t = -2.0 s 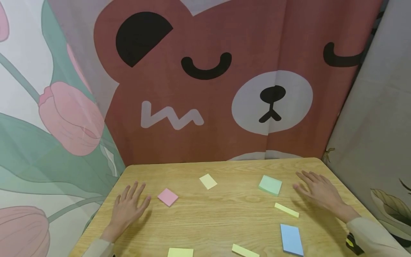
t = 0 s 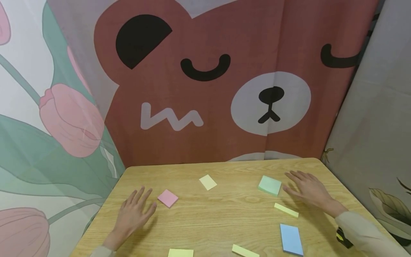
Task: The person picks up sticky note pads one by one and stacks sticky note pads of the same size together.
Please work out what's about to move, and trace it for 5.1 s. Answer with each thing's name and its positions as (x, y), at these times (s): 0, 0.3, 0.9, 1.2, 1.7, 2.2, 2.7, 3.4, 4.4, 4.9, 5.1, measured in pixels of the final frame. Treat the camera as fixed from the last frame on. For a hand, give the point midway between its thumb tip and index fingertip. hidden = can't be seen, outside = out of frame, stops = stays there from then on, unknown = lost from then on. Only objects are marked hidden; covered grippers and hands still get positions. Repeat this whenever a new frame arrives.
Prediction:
left hand: (155, 198) (157, 199) (162, 204) (166, 207) (170, 213) (176, 227) (179, 246) outside stops
right hand: (287, 182) (285, 182) (282, 181) (280, 179) (277, 180) (276, 181) (276, 183) (276, 184) (274, 187) stops

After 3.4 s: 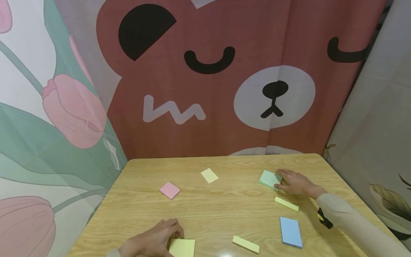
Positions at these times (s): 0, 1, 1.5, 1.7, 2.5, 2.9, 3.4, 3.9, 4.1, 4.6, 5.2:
large yellow square sticky note pad: (182, 251) (182, 251) (182, 251) (182, 251) (182, 249) (182, 246) (183, 244) (184, 242) (184, 241) (185, 238) (185, 236)
left hand: (182, 252) (181, 251) (182, 251) (182, 252) (186, 249) (186, 246) (187, 246) (188, 243) (188, 241) (190, 232) (188, 222)

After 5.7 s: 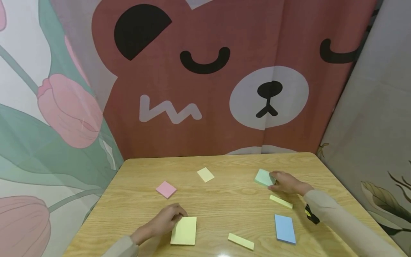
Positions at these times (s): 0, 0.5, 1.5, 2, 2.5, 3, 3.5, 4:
large yellow square sticky note pad: (184, 231) (189, 223) (202, 210) (204, 207) stops
left hand: (186, 218) (190, 212) (201, 200) (203, 197) (204, 196) (205, 196) (206, 201) (200, 207)

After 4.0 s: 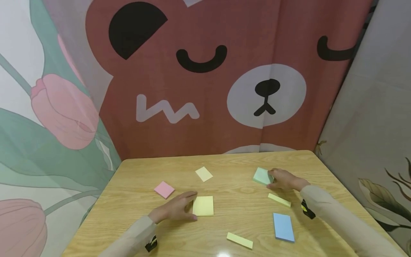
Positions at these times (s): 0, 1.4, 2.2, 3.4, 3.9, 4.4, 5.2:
green square sticky note pad: (263, 176) (263, 176) (263, 176) (257, 177) (253, 179) (244, 182) (234, 184)
right hand: (269, 180) (268, 180) (268, 180) (262, 180) (259, 183) (251, 184) (240, 186)

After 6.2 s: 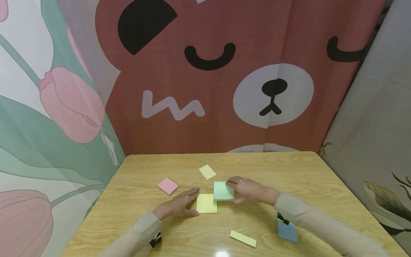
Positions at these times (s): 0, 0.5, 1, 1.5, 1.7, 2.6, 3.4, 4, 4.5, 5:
green square sticky note pad: (223, 191) (217, 195) (210, 198) (207, 199) stops
right hand: (230, 192) (223, 196) (216, 200) (213, 201) stops

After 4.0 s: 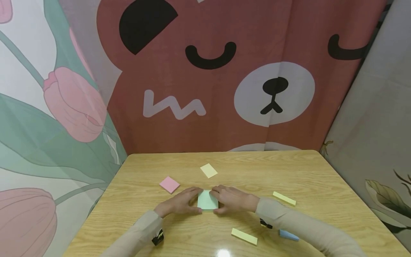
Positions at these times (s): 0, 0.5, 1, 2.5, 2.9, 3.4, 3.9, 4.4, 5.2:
right hand: (213, 203) (214, 203) (215, 202) (226, 198) (234, 198) (238, 202) (245, 204) (252, 208) (265, 211)

